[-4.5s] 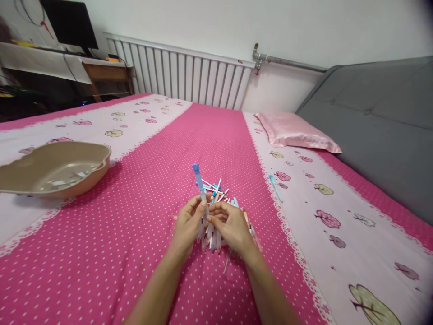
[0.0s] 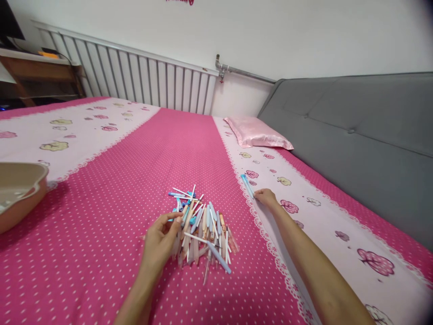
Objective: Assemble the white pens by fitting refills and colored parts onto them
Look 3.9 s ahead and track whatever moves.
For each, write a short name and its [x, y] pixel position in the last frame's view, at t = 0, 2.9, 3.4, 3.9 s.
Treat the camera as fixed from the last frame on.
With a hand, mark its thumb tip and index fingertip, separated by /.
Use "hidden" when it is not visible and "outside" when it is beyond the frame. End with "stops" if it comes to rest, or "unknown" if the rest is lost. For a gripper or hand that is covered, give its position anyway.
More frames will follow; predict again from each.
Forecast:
pink patterned bed sheet: [194, 226] [200, 269] hidden hidden
left hand: [183, 218]/[182, 215] outside/[52, 308] outside/[52, 307] outside/[51, 308]
right hand: [254, 196]/[254, 198] outside unknown

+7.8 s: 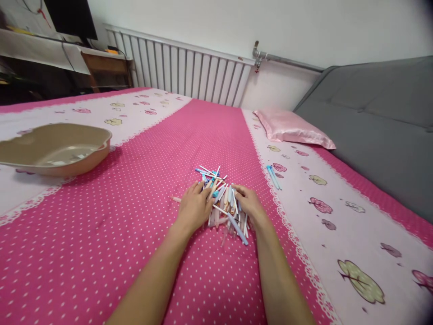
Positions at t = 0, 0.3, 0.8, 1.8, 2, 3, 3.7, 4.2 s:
translucent white pen barrel: hidden [236, 191] [226, 180] [188, 179] [190, 180] [210, 197] stops
thin white pen refill: [221, 210] [221, 210] [221, 210] [215, 206] [215, 205] [243, 175] [244, 175] [234, 177]
left hand: [214, 198]/[215, 189] [213, 197]/[214, 192] [219, 189]/[220, 179] [192, 175]/[196, 183] [194, 176]/[196, 190] [215, 190]/[210, 206] stops
right hand: [234, 193]/[230, 186] [234, 192]/[234, 186] [224, 189]/[230, 179] [219, 210]/[214, 206] [218, 209]/[212, 205] [253, 170]/[261, 157] [253, 170]/[262, 158] [243, 172]/[250, 162]

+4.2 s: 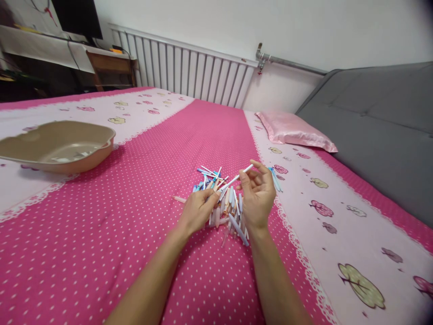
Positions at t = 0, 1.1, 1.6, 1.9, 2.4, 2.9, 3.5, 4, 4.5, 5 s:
translucent white pen barrel: [212, 195] [195, 184] [181, 181] [180, 185] [189, 193] [191, 192] [196, 189] [198, 190] [211, 196] [211, 196]
thin white pen refill: [236, 178] [198, 173] [183, 171] [184, 174] [196, 185] [197, 184] [201, 177] [203, 179] [221, 187] hidden
blue pen top part: hidden hidden hidden hidden hidden hidden [208, 184] [222, 179] [236, 174] [226, 177]
left hand: [219, 192]/[214, 208] [197, 179]/[202, 189] [186, 181]/[188, 186] [189, 183]/[187, 190] [192, 199]/[198, 198] [198, 199]/[201, 199] [208, 195]/[207, 196] [209, 197]/[211, 195] [214, 197]/[221, 207] [214, 195]/[220, 206]
right hand: [245, 173]/[252, 163] [225, 185]/[222, 171] [218, 195]/[210, 186] [201, 203]/[195, 193] [203, 206]/[201, 201] [203, 208]/[200, 201] [210, 189]/[202, 189] [220, 182]/[218, 181] [235, 174]/[233, 176] [226, 178]/[224, 178]

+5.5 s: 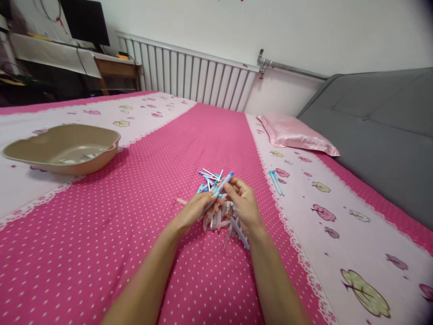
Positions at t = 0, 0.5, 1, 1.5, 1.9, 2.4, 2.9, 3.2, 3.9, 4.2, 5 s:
translucent white pen barrel: [213, 198] [212, 199] [209, 207] [209, 208] [208, 209] [211, 210] [211, 211] [212, 213] stops
right hand: [224, 183]/[223, 184] [221, 186]/[222, 186] [221, 188]/[221, 186] stops

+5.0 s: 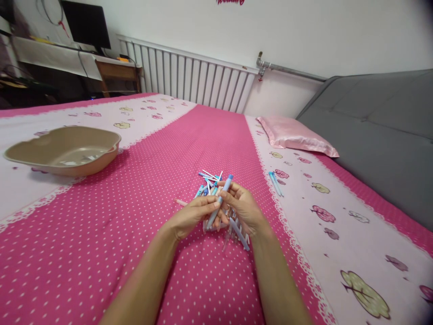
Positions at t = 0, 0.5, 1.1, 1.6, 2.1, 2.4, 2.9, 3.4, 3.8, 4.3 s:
translucent white pen barrel: [213, 215] [212, 214] [214, 214] [215, 216] [215, 203] [215, 201] [210, 197] [185, 187] [189, 193] [196, 195]
blue pen top part: [227, 185] [224, 184] [225, 185] [224, 184] [223, 185] [223, 185] [213, 178] [181, 168] [198, 183] [209, 188]
left hand: [222, 202]/[226, 212] [220, 199]/[228, 209] [221, 202]/[228, 210] [220, 203]/[228, 212] [224, 202]/[225, 207] [222, 198]/[222, 196] [216, 192]/[212, 196] [189, 181]/[191, 181] [193, 192]/[197, 193] [201, 195]/[203, 193]
right hand: [221, 192]/[219, 184] [222, 194]/[218, 181] [222, 195]/[219, 181] [222, 197]/[216, 184] [220, 195]/[217, 186] [219, 195]/[218, 185] [221, 189]/[220, 177] [224, 196]/[217, 186] [207, 205]/[204, 193] [207, 206]/[208, 192]

